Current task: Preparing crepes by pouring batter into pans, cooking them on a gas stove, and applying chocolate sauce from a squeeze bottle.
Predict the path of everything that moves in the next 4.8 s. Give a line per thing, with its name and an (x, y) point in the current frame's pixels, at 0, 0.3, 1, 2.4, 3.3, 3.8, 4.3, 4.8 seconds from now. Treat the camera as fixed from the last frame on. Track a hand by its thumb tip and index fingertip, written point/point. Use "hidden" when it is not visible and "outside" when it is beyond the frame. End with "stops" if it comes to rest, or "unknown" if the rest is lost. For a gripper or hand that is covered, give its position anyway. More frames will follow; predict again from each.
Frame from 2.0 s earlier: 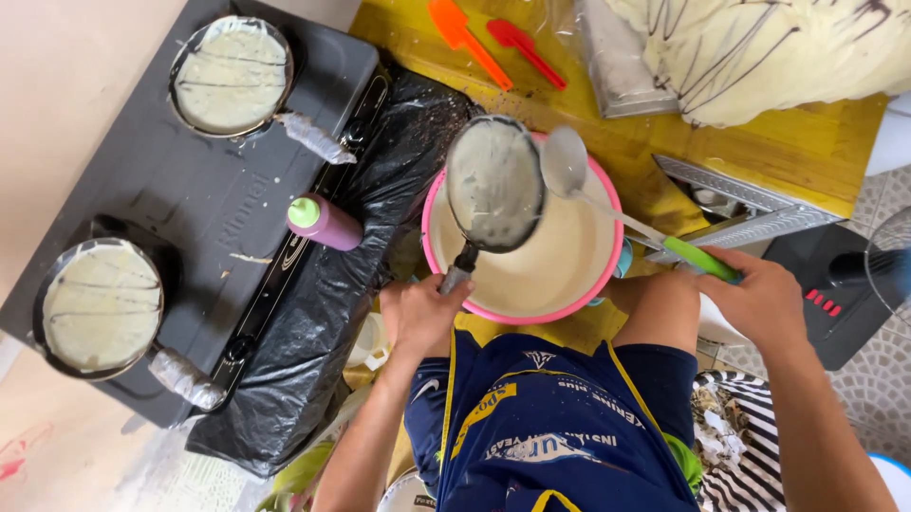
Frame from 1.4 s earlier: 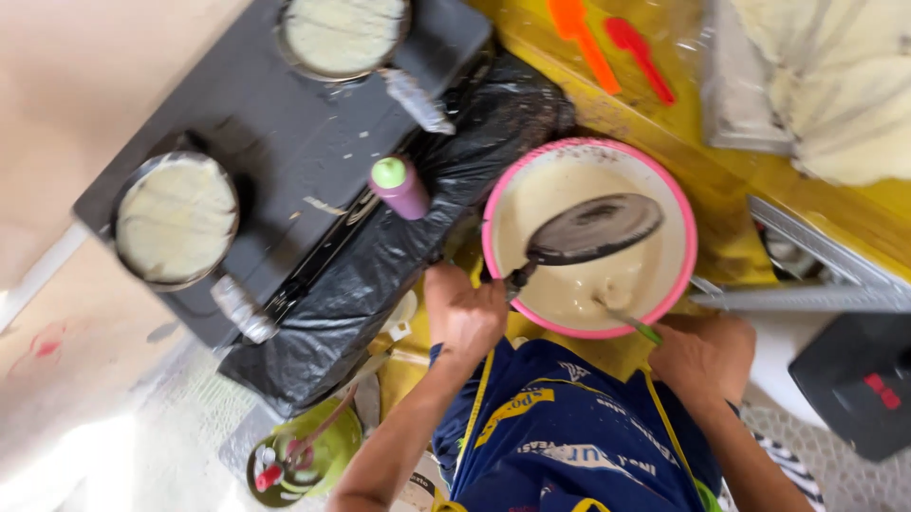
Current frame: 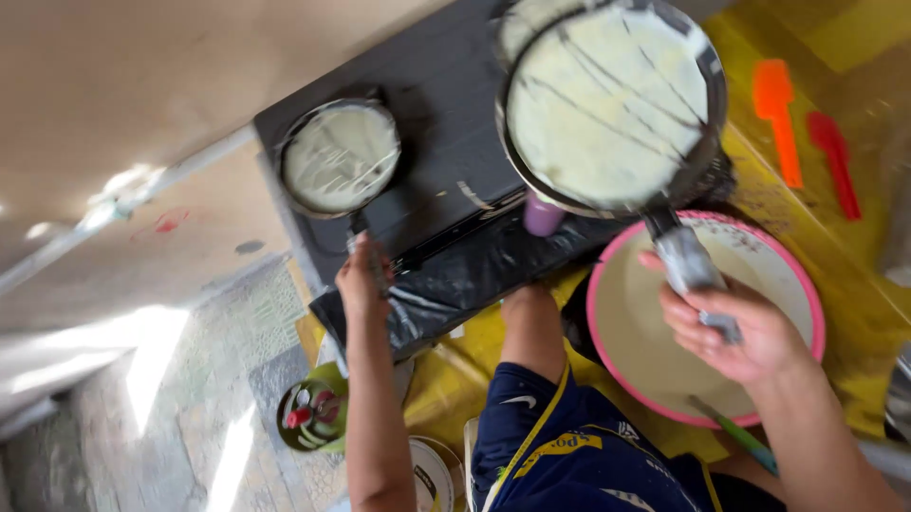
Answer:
small frying pan with wrapped handle: (611, 107) (909, 239) outside (724, 359) (399, 205) (638, 303) (676, 307) (714, 300)
ladle with green handle: (729, 427) (729, 427) (729, 427) (729, 427) (714, 423) (709, 421) (835, 412) (775, 366)
purple squeeze bottle with green cap: (544, 215) (544, 215) (544, 215) (806, 394) (564, 223) (544, 213) stops
right hand: (694, 303)/(646, 265) (896, 402)/(864, 358) outside (773, 416)/(795, 377) (547, 247)/(581, 206) (729, 432)/(739, 436) outside/(910, 460) (867, 450)/(875, 416)

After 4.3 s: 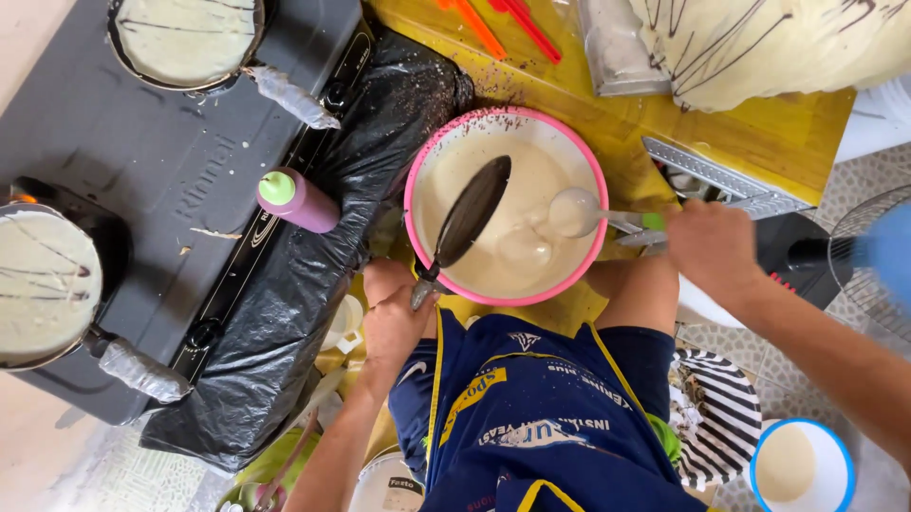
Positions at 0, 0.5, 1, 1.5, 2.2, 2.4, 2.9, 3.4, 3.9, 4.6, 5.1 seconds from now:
small frying pan with wrapped handle: (471, 212) (477, 193) (442, 184) (505, 157) (550, 206) (559, 201) (491, 195) (501, 202) (482, 184) (350, 62) (196, 16)
small frying pan with wrapped handle: (186, 28) (186, 28) (186, 28) (186, 28) (186, 28) (186, 28) (186, 28) (186, 28) (186, 28) outside (604, 60)
ladle with green handle: (626, 218) (562, 213) (535, 163) (555, 205) (627, 195) (611, 194) (602, 210) (567, 273) (559, 273) (589, 285) (589, 285)
left hand: (438, 297)/(413, 299) (442, 261)/(432, 295) (424, 272)/(444, 292) (484, 250)/(494, 270) (509, 301)/(506, 311) (525, 308)/(525, 317) (461, 277)/(436, 283) (437, 283)/(422, 277) (435, 280)/(422, 277) (392, 187)/(400, 209) (271, 86)/(292, 103)
right hand: (683, 232)/(674, 224) (632, 242)/(624, 213) (616, 206)/(600, 180) (635, 247)/(626, 221) (677, 252)/(682, 223) (662, 250)/(665, 217) (644, 258)/(650, 236) (599, 301)/(592, 278) (552, 266)/(560, 241) (326, 21)/(309, 40) (665, 188)/(632, 176)

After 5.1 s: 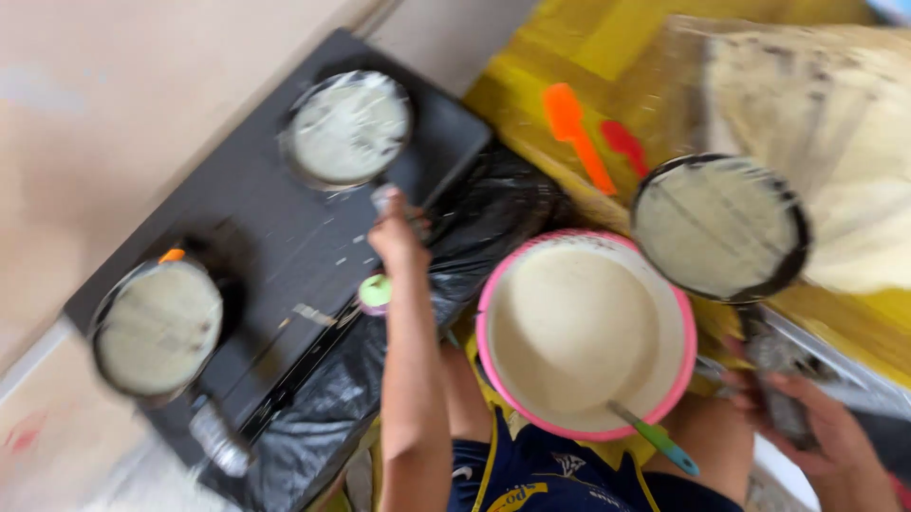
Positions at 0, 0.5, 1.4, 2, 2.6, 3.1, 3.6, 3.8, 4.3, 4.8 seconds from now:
small frying pan with wrapped handle: (719, 228) (894, 169) (364, 255) (341, 345) (669, 406) (605, 356) (217, 386) (369, 342) (546, 339) (557, 310)
ladle with green handle: (652, 435) (652, 435) (652, 435) (652, 435) (652, 435) (652, 435) (652, 435) (652, 435) (689, 389) (679, 396)
purple squeeze bottle with green cap: (376, 296) (376, 296) (446, 303) (498, 309) (753, 500) (739, 420) (386, 308) (388, 308) stops
left hand: (392, 191)/(406, 205) (418, 268)/(471, 261) (489, 421)/(469, 389) (388, 486)/(378, 503) (590, 477)/(579, 494) (533, 452)/(532, 465) outside (395, 507)/outside (498, 423)/(475, 436) (506, 388)/(479, 403)
right hand: (771, 377)/(731, 347) (850, 318)/outside (488, 382)/(465, 382) (487, 313)/(508, 274) (714, 487)/(737, 448) (677, 391)/(729, 357) (375, 337)/(407, 274) (503, 372)/(513, 333) (727, 414)/(722, 409) (747, 445)/(745, 406)

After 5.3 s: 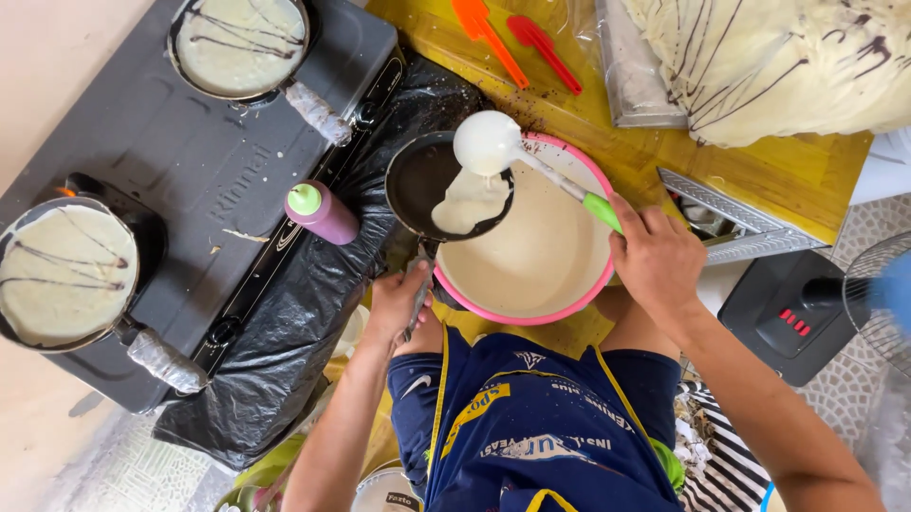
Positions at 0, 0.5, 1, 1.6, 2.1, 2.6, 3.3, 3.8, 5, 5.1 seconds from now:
small frying pan with wrapped handle: (64, 273) (64, 273) (64, 273) (64, 273) (64, 273) (64, 273) (64, 273) (5, 159) outside outside
small frying pan with wrapped handle: (450, 186) (469, 165) (544, 233) (549, 212) (499, 206) (526, 230) (517, 219) (114, 255) (78, 268) (78, 268)
ladle with green handle: (558, 179) (559, 219) (585, 228) (643, 226) (607, 265) (574, 301) (603, 303) stops
left hand: (426, 265)/(431, 288) (481, 275)/(488, 289) (497, 284)/(488, 304) (493, 303)/(488, 318) (449, 292)/(426, 294) (444, 301)/(438, 286) (398, 285)/(397, 295) (196, 315)/(222, 319) unknown
right hand: (627, 227)/(612, 200) (633, 265)/(614, 243) (626, 279)/(630, 252) (681, 292)/(691, 267) (633, 298)/(638, 282) (599, 332)/(592, 302) (180, 348)/(206, 340) (196, 224)/(194, 270) (722, 140)/(767, 89) (704, 134)/(733, 101)

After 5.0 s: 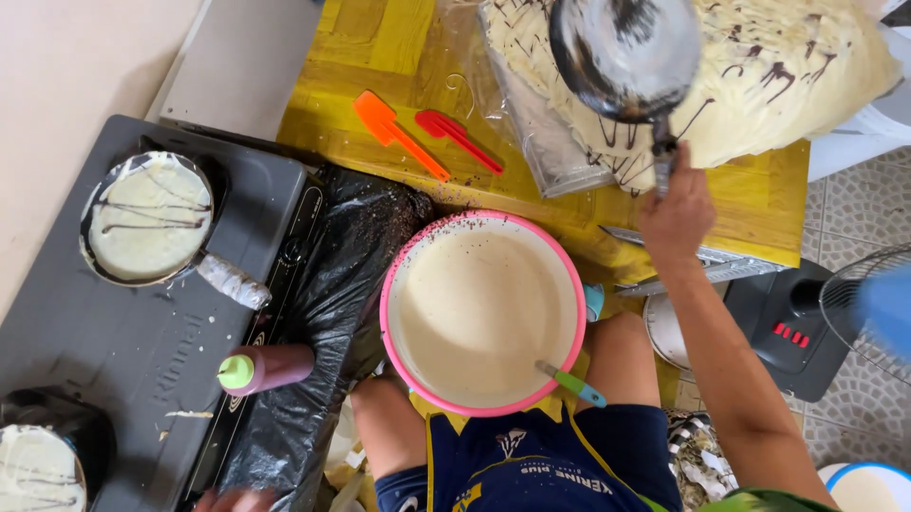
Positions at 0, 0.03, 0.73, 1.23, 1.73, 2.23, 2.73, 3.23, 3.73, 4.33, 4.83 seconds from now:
small frying pan with wrapped handle: (625, 46) (610, 43) outside (415, 382) (503, 365) (99, 490) (335, 392) (439, 340) (445, 315) (402, 318) (448, 280)
ladle with green handle: (569, 381) (569, 381) (569, 381) (569, 381) (569, 381) (569, 381) (569, 381) (599, 328) (533, 342) (474, 306) (502, 341)
purple squeeze bottle with green cap: (268, 367) (268, 367) (272, 369) (519, 432) (621, 386) (325, 350) (268, 371) stops
right hand: (657, 196)/(685, 145) (634, 199)/(652, 167) (271, 406)/(282, 323) (483, 458)/(481, 390) (579, 397)/(594, 352) (323, 384)/(318, 326) (541, 374)/(551, 357) (656, 333)/(649, 330) (612, 362)/(593, 331) (569, 326)/(539, 307) (599, 367)/(569, 342)

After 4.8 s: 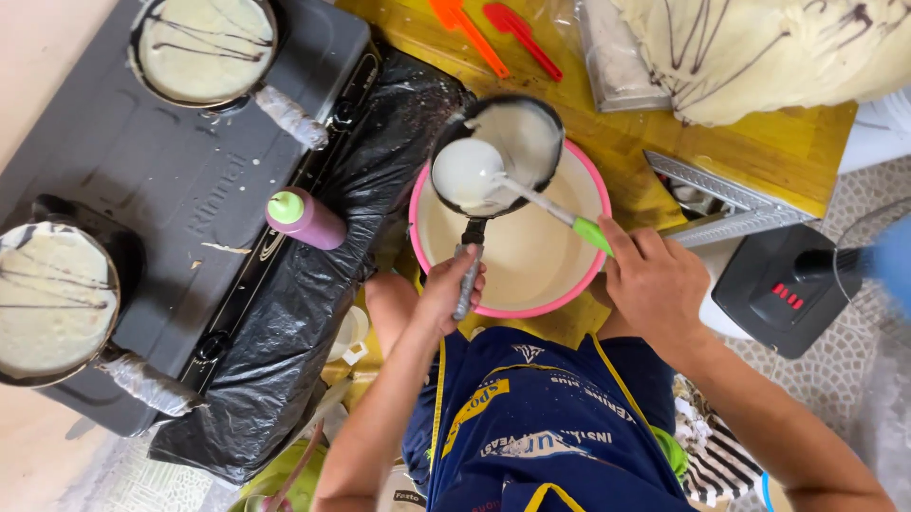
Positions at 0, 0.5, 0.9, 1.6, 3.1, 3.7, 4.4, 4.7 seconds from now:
small frying pan with wrapped handle: (497, 155) (551, 214) (573, 209) (513, 223) (192, 44) (205, 47) stops
small frying pan with wrapped handle: (205, 44) (205, 44) (205, 44) (205, 44) outside (748, 24) (439, 56) (117, 306)
ladle with green handle: (548, 206) (589, 206) (599, 206) (572, 282) (589, 301) stops
left hand: (474, 248)/(482, 270) (498, 283)/(487, 298) (506, 302)/(503, 315) (436, 294)/(428, 296) (273, 116)/(289, 134) (339, 201)/(387, 211) (523, 261)/(490, 218) (307, 400)/(290, 393)
right hand: (628, 251)/(606, 223) (635, 265)/(637, 233) (647, 262)/(651, 226) (604, 305)/(594, 292) (579, 101)/(536, 99) (713, 171)/(762, 132) (547, 211)/(516, 238) (321, 263)/(332, 194)

